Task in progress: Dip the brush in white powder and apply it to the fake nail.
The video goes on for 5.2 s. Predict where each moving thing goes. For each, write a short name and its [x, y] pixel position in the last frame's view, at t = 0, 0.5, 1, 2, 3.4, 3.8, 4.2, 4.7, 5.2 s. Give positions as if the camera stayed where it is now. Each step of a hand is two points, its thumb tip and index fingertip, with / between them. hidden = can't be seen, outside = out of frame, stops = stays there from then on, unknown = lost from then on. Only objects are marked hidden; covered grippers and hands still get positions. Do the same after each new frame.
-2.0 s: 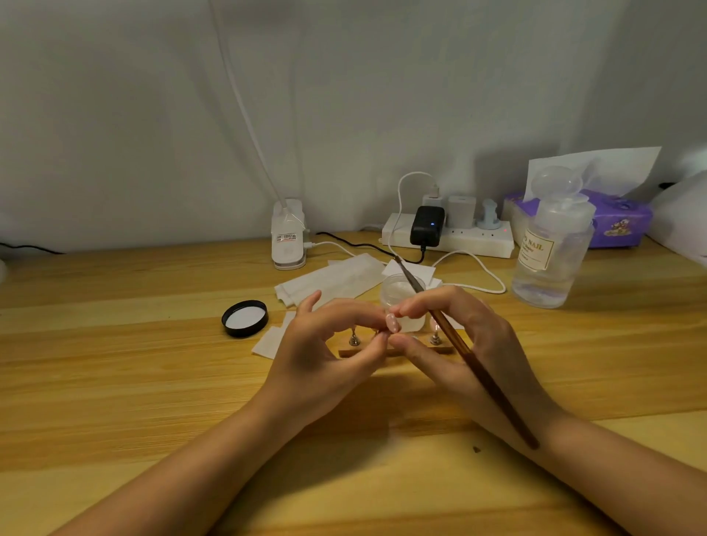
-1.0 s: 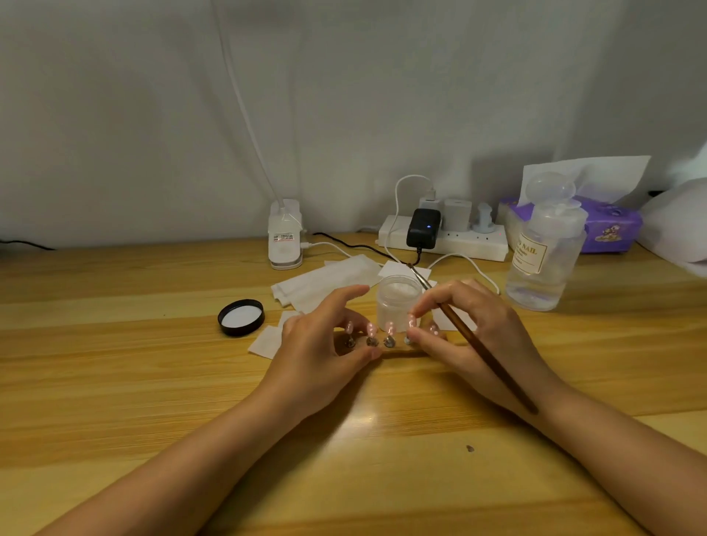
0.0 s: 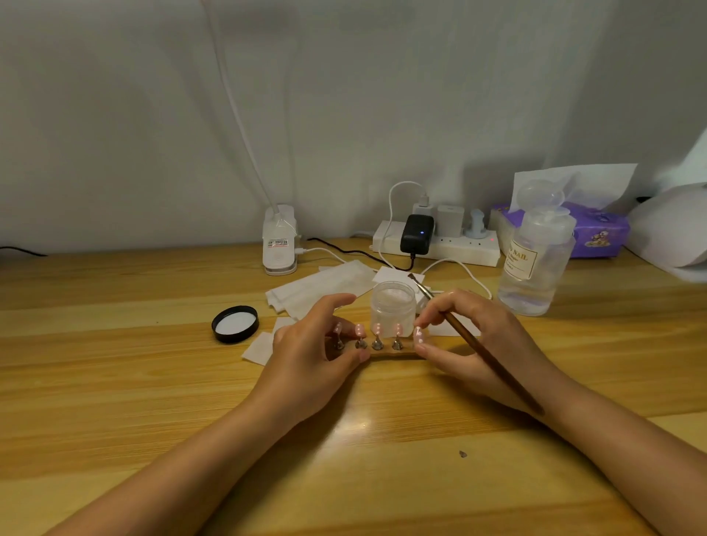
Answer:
brown-handled nail brush: [476, 345] [471, 357] [459, 367] [450, 246] [514, 249] [467, 378] [477, 365] [495, 367] [481, 366]
pink fake nail on metal peg: [419, 335] [407, 328] [386, 334] [355, 308] [357, 306] [363, 312] [368, 314] stops
left hand: [371, 348]/[364, 288] [406, 364]/[397, 309] [389, 348]/[385, 327] [364, 316]/[372, 295] [362, 319]/[371, 302] [360, 323]/[373, 306] stops
right hand: [407, 345]/[414, 324] [398, 338]/[406, 310] [373, 350]/[393, 314] [391, 232]/[408, 263] [462, 218]/[455, 255] [406, 320]/[389, 323] [426, 310]/[390, 335] [445, 305]/[404, 347] [425, 304]/[395, 335]

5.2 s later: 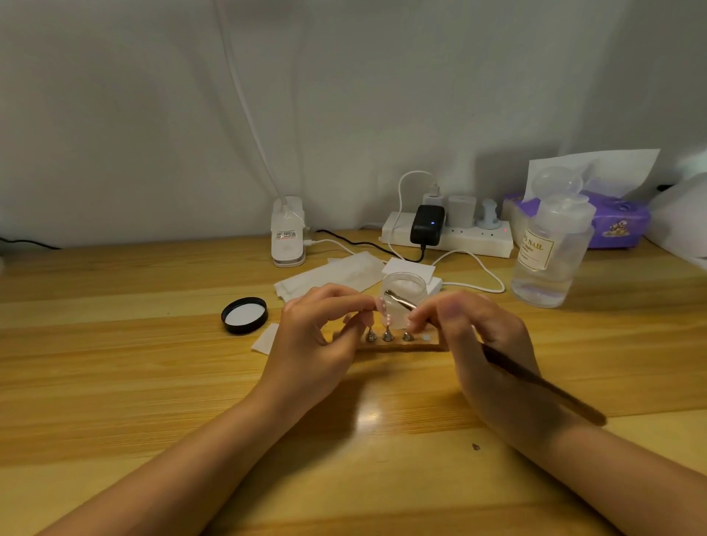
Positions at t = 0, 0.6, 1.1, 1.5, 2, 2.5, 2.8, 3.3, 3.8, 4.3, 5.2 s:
right hand: [438, 293]/[407, 325] [445, 294]/[413, 341] [447, 294]/[409, 330] [449, 293]/[411, 334] [431, 294]/[401, 326] [442, 292]/[406, 334] [460, 291]/[419, 326] [436, 298]/[393, 327] [439, 302]/[402, 348] [447, 298]/[407, 350] [441, 302]/[409, 354]

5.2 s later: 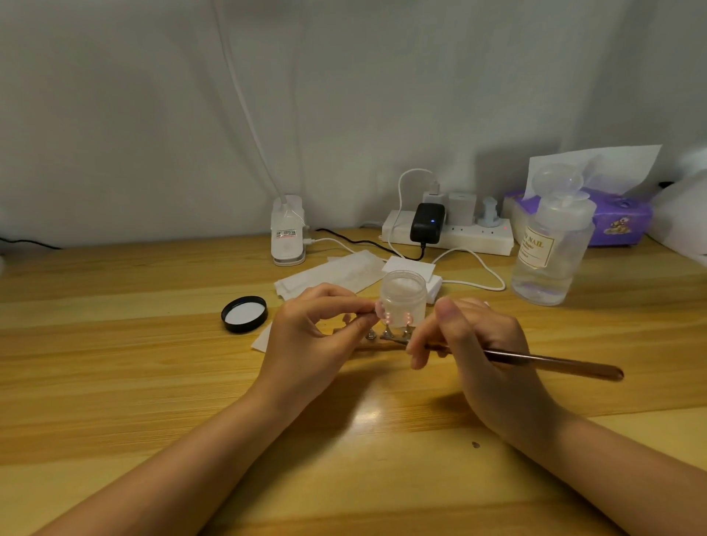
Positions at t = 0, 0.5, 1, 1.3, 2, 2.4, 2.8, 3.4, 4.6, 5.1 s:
brown-handled nail brush: [503, 356] [509, 358] [502, 362] [464, 368] [483, 370] [478, 365] [475, 358] [488, 365] stops
right hand: [441, 300]/[408, 352] [443, 303]/[409, 344] [440, 299]/[406, 331] [400, 324]/[393, 324] [427, 306]/[393, 345] [426, 303]/[387, 333] [420, 303]/[389, 325] [426, 309]/[395, 352] [419, 308]/[394, 346] [415, 314]/[392, 361]

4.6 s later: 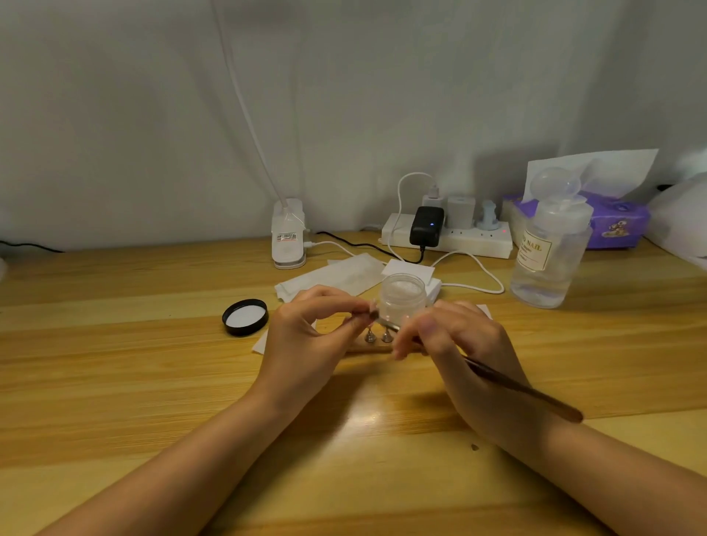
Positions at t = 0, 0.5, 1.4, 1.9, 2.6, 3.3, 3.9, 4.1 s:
brown-handled nail brush: [479, 367] [482, 369] [484, 356] [490, 354] [494, 359] [471, 364] [496, 359] [478, 360]
right hand: [417, 311]/[393, 348] [414, 317]/[392, 363] [433, 299]/[400, 321] [439, 299]/[399, 328] [439, 304]/[406, 353] [419, 307]/[389, 329] [444, 304]/[412, 353] [425, 299]/[397, 331]

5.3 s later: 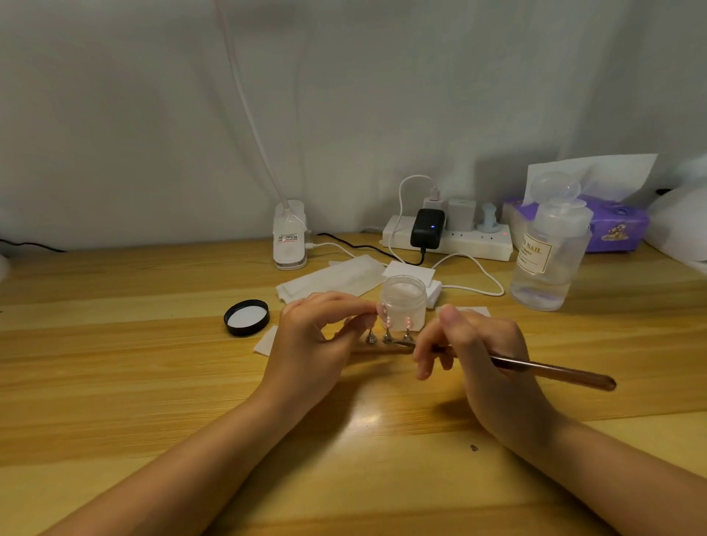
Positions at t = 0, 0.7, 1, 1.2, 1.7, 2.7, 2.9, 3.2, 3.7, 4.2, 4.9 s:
brown-handled nail brush: [500, 361] [484, 352] [497, 367] [481, 352] [493, 351] [487, 358] [481, 373] [486, 354] [485, 355] [479, 361] [496, 365]
right hand: [441, 310]/[413, 360] [429, 306]/[402, 324] [432, 314]/[404, 357] [427, 304]/[398, 326] [438, 302]/[410, 325] [433, 306]/[406, 333] [411, 323]/[392, 356] [431, 308]/[406, 331] [429, 307]/[404, 334] [421, 313]/[398, 330] [433, 313]/[406, 358]

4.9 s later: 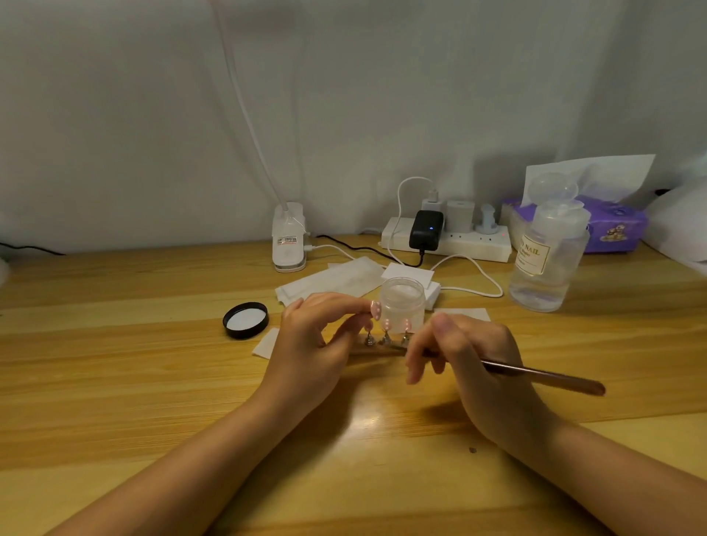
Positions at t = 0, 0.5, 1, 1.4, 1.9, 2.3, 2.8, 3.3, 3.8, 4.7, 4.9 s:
brown-handled nail brush: [494, 367] [490, 372] [501, 370] [488, 366] [502, 360] [465, 345] [465, 351] [497, 324] [502, 326] [484, 357] [495, 366]
pink fake nail on metal peg: [374, 311] [378, 313] [380, 312] [380, 313] [379, 312] [388, 317] [395, 322] [431, 295] [438, 313] [432, 319] [434, 318]
wooden nail display stand: [387, 350] [387, 350] [387, 350] [387, 350] [387, 350] [387, 350] [387, 350] [387, 350] [387, 350] [392, 335] [396, 333]
left hand: [364, 318]/[382, 299] [370, 319]/[386, 303] [376, 315]/[388, 305] [370, 317]/[384, 309] [371, 318]/[386, 308] [384, 326]/[395, 307] [395, 336]/[407, 311] [374, 329]/[348, 259] [380, 343]/[374, 284] [376, 346]/[372, 298] [379, 346]/[374, 298]
right hand: [431, 315]/[405, 360] [424, 315]/[409, 363] [436, 310]/[413, 357] [427, 311]/[404, 354] [440, 306]/[416, 359] [386, 331]/[398, 294] [386, 335]/[397, 302] [418, 300]/[434, 281] [431, 314]/[436, 296] [459, 311]/[438, 303] [461, 310]/[437, 299]

